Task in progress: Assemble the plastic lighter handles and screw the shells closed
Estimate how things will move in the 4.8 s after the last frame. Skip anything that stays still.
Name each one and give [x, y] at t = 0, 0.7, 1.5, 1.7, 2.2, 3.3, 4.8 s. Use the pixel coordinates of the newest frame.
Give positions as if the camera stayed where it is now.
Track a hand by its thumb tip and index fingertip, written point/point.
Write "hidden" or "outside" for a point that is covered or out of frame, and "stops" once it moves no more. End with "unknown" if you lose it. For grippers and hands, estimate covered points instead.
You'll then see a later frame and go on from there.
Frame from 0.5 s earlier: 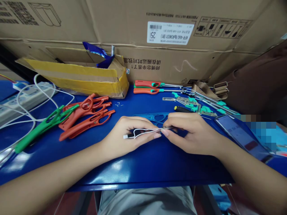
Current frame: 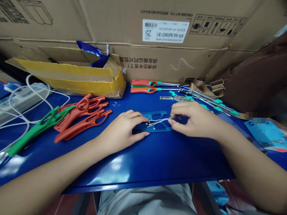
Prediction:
metal lighter nozzle with white wires and black igniter: [168, 119] [167, 125] [163, 125] [162, 125] [162, 126] [162, 129] [157, 126]
blue plastic handle shell half: [152, 127] [149, 127] [146, 126] [145, 126] [145, 126] [146, 129] [145, 130]
left hand: [148, 133]/[150, 123] [143, 131]/[147, 124] [138, 129]/[142, 123] [138, 129]/[141, 123] [138, 128]/[142, 122] [140, 132]/[144, 125] [143, 134]/[147, 126]
right hand: [170, 121]/[176, 124] [169, 128]/[172, 124] [165, 123]/[166, 128] [165, 125]/[164, 128] [162, 122]/[165, 125] [160, 135]/[159, 134] [153, 134]/[153, 131]

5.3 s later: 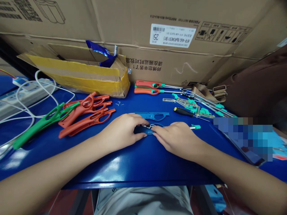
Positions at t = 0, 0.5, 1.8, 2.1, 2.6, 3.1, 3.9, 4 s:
metal lighter nozzle with white wires and black igniter: [160, 127] [160, 128] [159, 129] [161, 129] [167, 127] [167, 128] [164, 128] [164, 128]
left hand: [145, 134]/[149, 127] [146, 134]/[150, 127] [146, 135]/[151, 128] [145, 134]/[150, 126] [144, 131]/[148, 125] [149, 134]/[148, 135] [154, 142]/[154, 143] [155, 145]/[155, 143]
right hand: [157, 134]/[155, 133] [164, 132]/[160, 134] [157, 135]/[157, 135] [162, 147]/[161, 148] [171, 128]/[168, 127] [169, 127]/[168, 129] [165, 129]/[167, 132] [162, 129]/[167, 131]

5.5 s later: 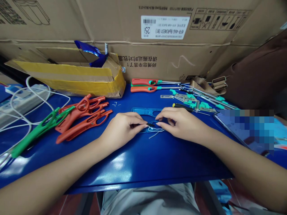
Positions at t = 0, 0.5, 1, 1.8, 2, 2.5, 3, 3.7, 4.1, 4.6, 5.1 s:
metal lighter nozzle with white wires and black igniter: [164, 129] [162, 130] [162, 131] [162, 132] [162, 132] [164, 132] [173, 132] [174, 132] [172, 132] [172, 132] [166, 133]
blue plastic handle shell half: [146, 129] [147, 130] [147, 131] [147, 133] [147, 133] [148, 133] [150, 132] [152, 133] [151, 134] stops
teal plastic trigger: hidden hidden hidden hidden hidden hidden hidden [184, 95] [154, 121] [152, 128] [156, 126]
left hand: [147, 126]/[150, 125] [146, 130]/[151, 122] [146, 129]/[151, 123] [146, 130]/[151, 126] [146, 129]/[152, 126] [147, 130]/[152, 127] [148, 129]/[152, 124] [148, 131]/[153, 126] [156, 130]/[154, 130] [153, 133]/[149, 134] [152, 130]/[153, 131]
right hand: [159, 124]/[156, 122] [157, 126]/[150, 127] [157, 128]/[153, 129] [157, 129]/[153, 131] [157, 130]/[153, 131] [159, 126]/[154, 126] [189, 103]/[188, 100] [183, 94]/[183, 96] [154, 120]/[157, 118] [160, 126]/[154, 127] [163, 128]/[163, 131]

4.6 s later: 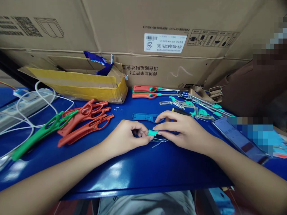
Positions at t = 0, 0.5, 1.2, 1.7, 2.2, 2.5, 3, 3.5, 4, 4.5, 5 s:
teal plastic trigger: [152, 133] [156, 132] [159, 135] [158, 135] [157, 134] [155, 135] [154, 135] [154, 135] [157, 137] [155, 136] [154, 135]
left hand: [153, 138]/[149, 140] [153, 135]/[153, 136] [149, 137]/[153, 135] [149, 136]/[153, 135] [148, 137]/[153, 136] [148, 137]/[153, 135] [148, 137]/[151, 135] [148, 137]/[152, 134] [147, 140]/[158, 138] [150, 135]/[152, 135] [148, 134]/[152, 132]
right hand: [160, 131]/[154, 132] [163, 133]/[163, 136] [168, 136]/[171, 142] [166, 137]/[167, 142] [164, 134]/[165, 139] [162, 137]/[163, 142] [161, 136]/[165, 140] [164, 135]/[166, 141] [163, 137]/[162, 141] [164, 137]/[163, 142] [158, 137]/[161, 138]

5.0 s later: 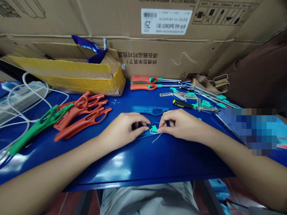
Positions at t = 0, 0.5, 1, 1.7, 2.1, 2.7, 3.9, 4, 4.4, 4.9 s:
metal lighter nozzle with white wires and black igniter: [162, 131] [163, 130] [161, 129] [160, 128] [160, 128] [160, 128] [160, 129] [159, 129] stops
blue plastic handle shell half: [145, 133] [148, 130] [147, 128] stops
left hand: [148, 127]/[151, 126] [151, 132]/[153, 133] [149, 132]/[151, 133] [148, 131]/[149, 134] [148, 130]/[149, 133] [148, 130]/[149, 131] [146, 131]/[151, 132] stops
right hand: [158, 130]/[160, 131] [164, 133]/[161, 131] [163, 132]/[160, 134] [162, 131]/[162, 129] [161, 131]/[163, 131] [159, 129]/[159, 128] [161, 130]/[158, 130] [160, 130]/[158, 132] [160, 132]/[158, 133] [160, 134]/[158, 135]

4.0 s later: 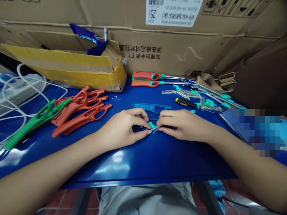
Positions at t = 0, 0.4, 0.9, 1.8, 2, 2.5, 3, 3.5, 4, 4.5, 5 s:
left hand: [149, 131]/[153, 131] [149, 130]/[152, 132] [147, 130]/[152, 132] [147, 129]/[150, 131] [146, 130]/[150, 132] [146, 132]/[146, 132] [148, 134]/[149, 134] [148, 133]/[150, 135] stops
right hand: [161, 129]/[160, 130] [162, 131]/[160, 132] [162, 133]/[159, 133] [163, 132]/[161, 136] [163, 132]/[161, 136] [162, 133]/[158, 134] stops

